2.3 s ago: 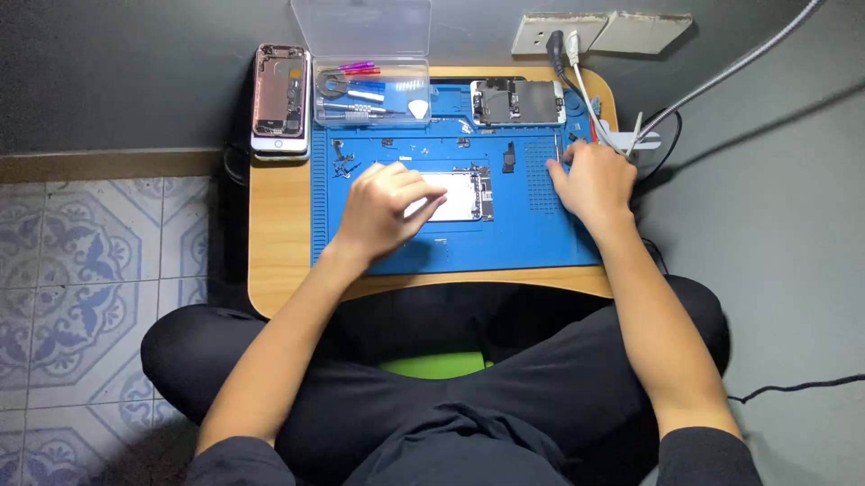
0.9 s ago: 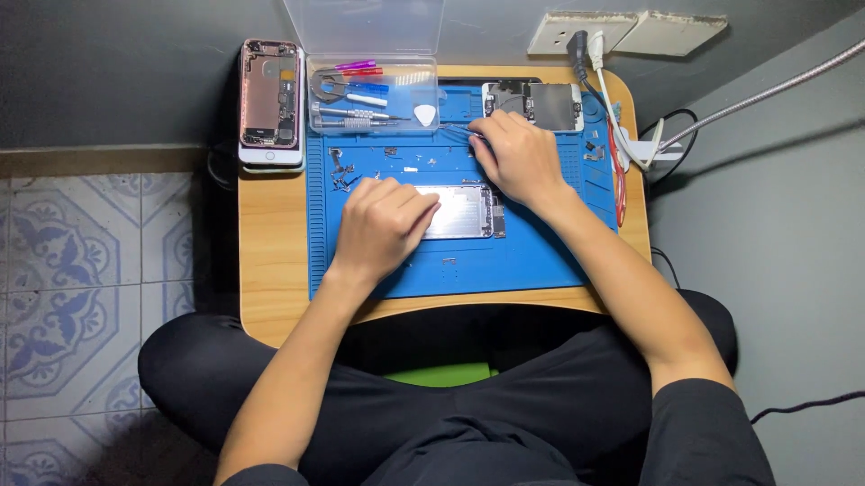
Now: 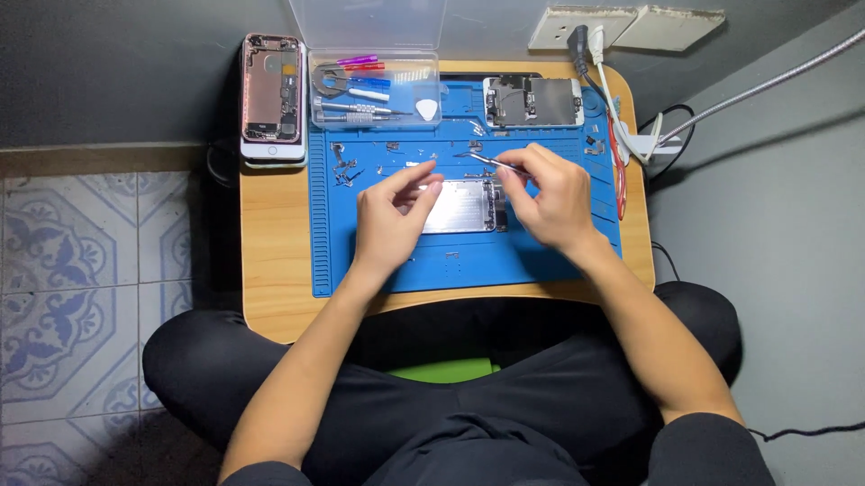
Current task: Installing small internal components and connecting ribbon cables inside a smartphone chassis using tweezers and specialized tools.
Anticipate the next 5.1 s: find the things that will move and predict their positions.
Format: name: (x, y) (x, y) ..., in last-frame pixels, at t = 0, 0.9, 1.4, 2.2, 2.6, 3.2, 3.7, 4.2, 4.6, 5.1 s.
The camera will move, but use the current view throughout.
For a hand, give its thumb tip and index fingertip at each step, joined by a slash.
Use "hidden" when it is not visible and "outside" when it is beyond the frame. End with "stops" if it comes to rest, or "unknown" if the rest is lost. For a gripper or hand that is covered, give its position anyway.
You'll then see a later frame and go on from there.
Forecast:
silver phone chassis: (443, 207) (443, 207) (443, 207) (443, 207) (446, 206) (445, 211) (446, 181) (461, 253) (456, 258) (460, 262)
metal tweezers: (503, 165) (507, 201) (507, 206) (524, 199) (531, 194) (533, 192) (545, 186) (511, 206) (504, 208) (499, 215)
left hand: (438, 186)/(436, 163) (457, 198)/(475, 191) (465, 207)/(486, 201) (467, 244)/(468, 207) (462, 230)/(459, 223) (457, 237)/(460, 207) (427, 166)/(437, 164) (430, 213)/(426, 179) (446, 220)/(442, 194) (448, 224)/(456, 202)
right hand: (501, 167)/(497, 164) (514, 198)/(508, 197) (519, 202)/(513, 204) (523, 197)/(516, 201) (528, 191)/(519, 194) (533, 191)/(525, 194) (547, 184)/(536, 187) (513, 201)/(510, 204) (510, 203)/(505, 204) (506, 210)/(504, 211)

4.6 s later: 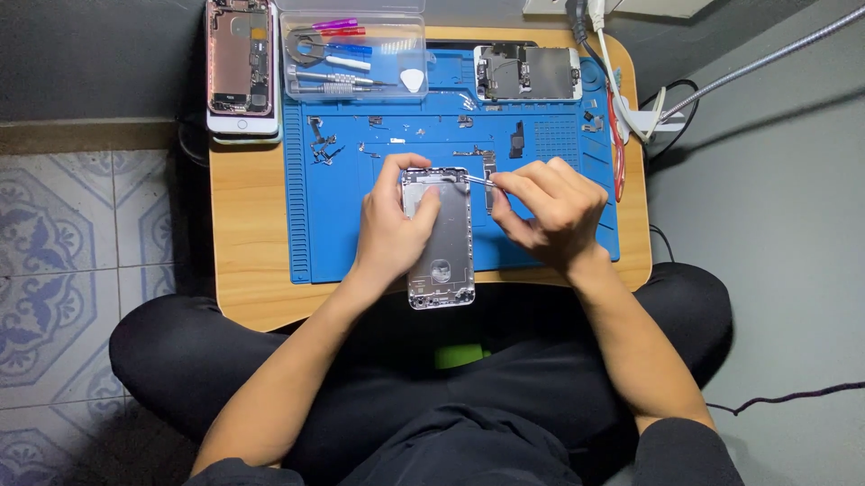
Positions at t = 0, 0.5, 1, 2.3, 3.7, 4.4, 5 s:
silver phone chassis: (438, 239) (442, 244) (438, 248) (435, 250) (437, 250) (433, 261) (448, 201)
metal tweezers: (492, 184) (487, 191) (482, 192) (484, 193) (509, 179) (497, 202) (525, 161)
left hand: (431, 195)/(427, 167) (434, 200)/(442, 176) (435, 191)/(444, 185) (435, 191)/(445, 183) (442, 193)/(446, 201) (444, 196)/(448, 206) (423, 191)/(426, 160)
right hand: (499, 178)/(494, 179) (495, 185)/(492, 186) (493, 189)/(489, 190) (493, 191)/(491, 189) (515, 177)/(498, 193) (471, 205)/(479, 227) (503, 166)/(505, 193)

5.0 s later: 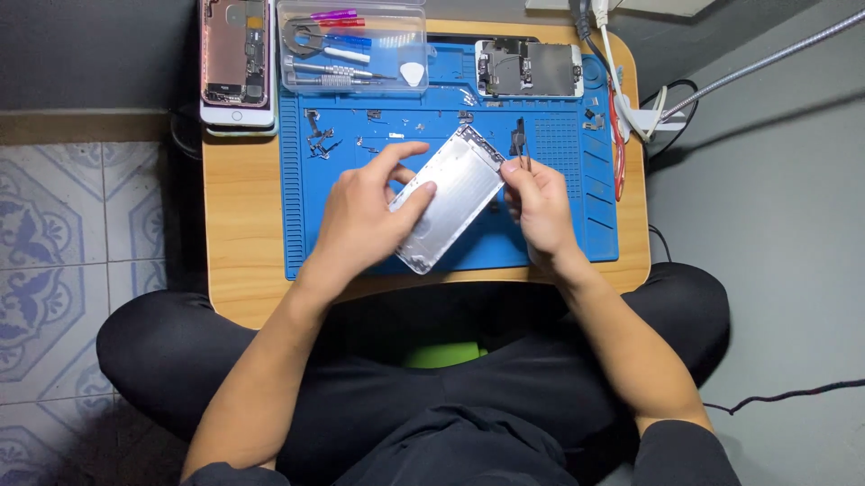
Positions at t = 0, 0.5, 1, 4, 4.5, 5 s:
silver phone chassis: (445, 198) (415, 179) (423, 189) (421, 174) stops
metal tweezers: (523, 158) (531, 142) (583, 162) (569, 169) stops
left hand: (419, 188)/(422, 156) (397, 151)/(412, 147) (412, 159)/(419, 159) (412, 151)/(409, 136) stops
right hand: (501, 162)/(502, 190) (535, 137)/(517, 146) (586, 158)/(590, 161) unknown

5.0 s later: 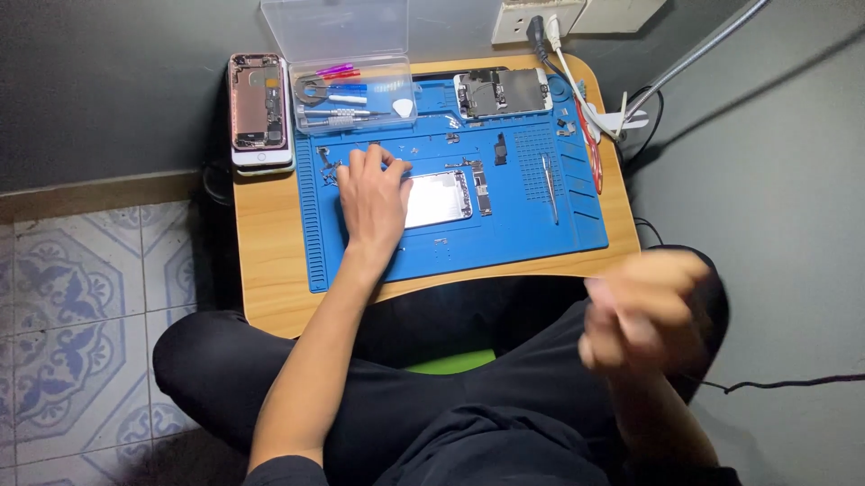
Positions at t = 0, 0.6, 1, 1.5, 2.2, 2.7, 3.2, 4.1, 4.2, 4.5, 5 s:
black flex cable assembly: (485, 90) (485, 90) (472, 87) (446, 163) (457, 184) stops
left hand: (405, 178)/(404, 166) (413, 186)/(410, 173) (416, 189)/(411, 176) (465, 190)/(448, 152) (456, 198)/(457, 181) (460, 204)/(461, 178) (459, 208)/(457, 172) (459, 214)/(455, 173) (459, 214)/(456, 173) (463, 212)/(458, 192) (463, 214)/(462, 199)
right hand: (612, 329)/(615, 313) (488, 87)/(498, 87) (494, 94)/(498, 98) (462, 180)/(467, 168) (504, 197)/(495, 188) (487, 216)/(481, 209) (477, 220)/(473, 217) stops

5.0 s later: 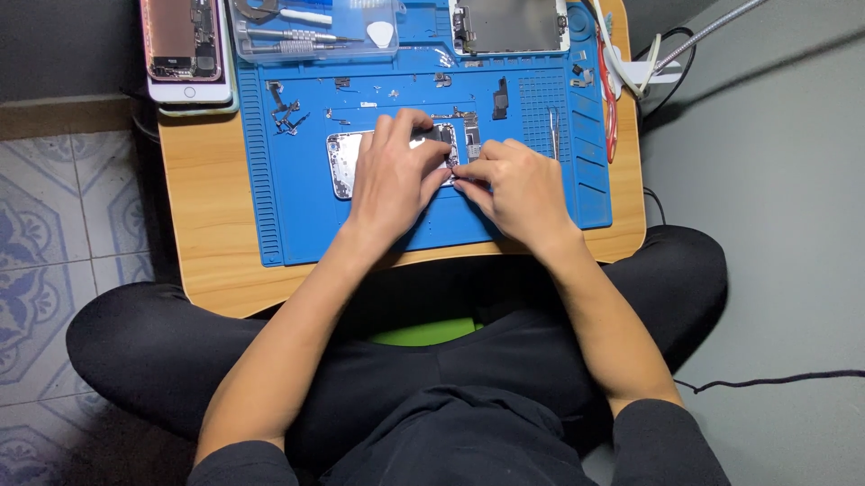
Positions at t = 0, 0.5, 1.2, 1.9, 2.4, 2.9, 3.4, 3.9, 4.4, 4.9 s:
left hand: (446, 171)/(446, 153) (446, 170)/(449, 155) (446, 168)/(450, 159) (448, 167)/(451, 164) (449, 162)/(452, 154) (448, 163)/(449, 161) (449, 164)/(448, 163) (439, 183)/(435, 180) stops
right hand: (465, 178)/(461, 176) (464, 179)/(462, 174) (465, 178)/(462, 175) (464, 179)/(463, 176) (464, 179)/(463, 174) (463, 179)/(459, 165) (462, 178)/(456, 153) (466, 179)/(458, 151) (463, 180)/(456, 156) (466, 179)/(464, 170)

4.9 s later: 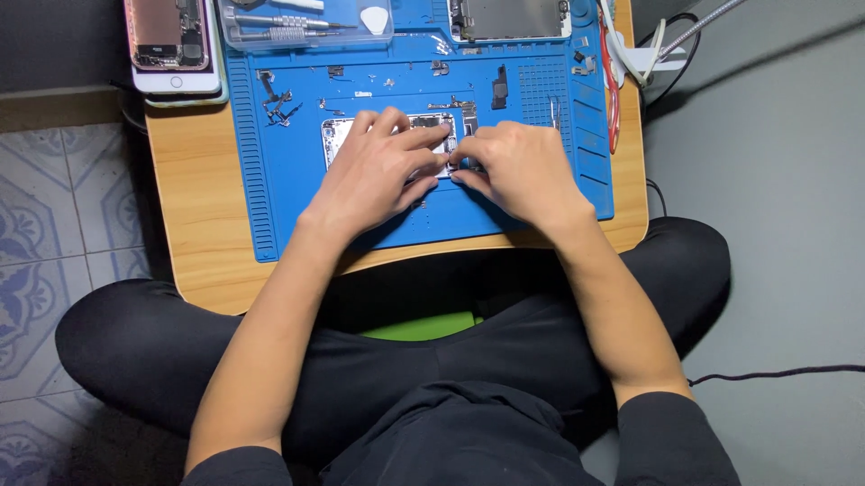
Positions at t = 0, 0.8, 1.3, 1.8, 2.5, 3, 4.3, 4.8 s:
metal tweezers: (556, 116) (556, 116) (556, 116) (550, 146) (579, 124) (565, 135) (273, 251) (270, 265)
black flex cable assembly: (434, 128) (435, 129) (436, 129) (436, 129) (438, 128) (436, 129) (408, 139) (408, 139)
left hand: (436, 174)/(432, 171) (439, 176)/(437, 162) (438, 175)/(439, 161) (437, 174)/(444, 154) (431, 176)/(442, 148) (432, 176)/(441, 149) (314, 129)/(313, 126) (317, 132)/(317, 127)
right hand: (465, 168)/(463, 159) (502, 140)/(503, 129) (553, 136)/(568, 143) (555, 146)/(562, 156) (564, 123)/(570, 113) (547, 140)/(554, 135) (343, 225)/(341, 216) (351, 233)/(336, 219)

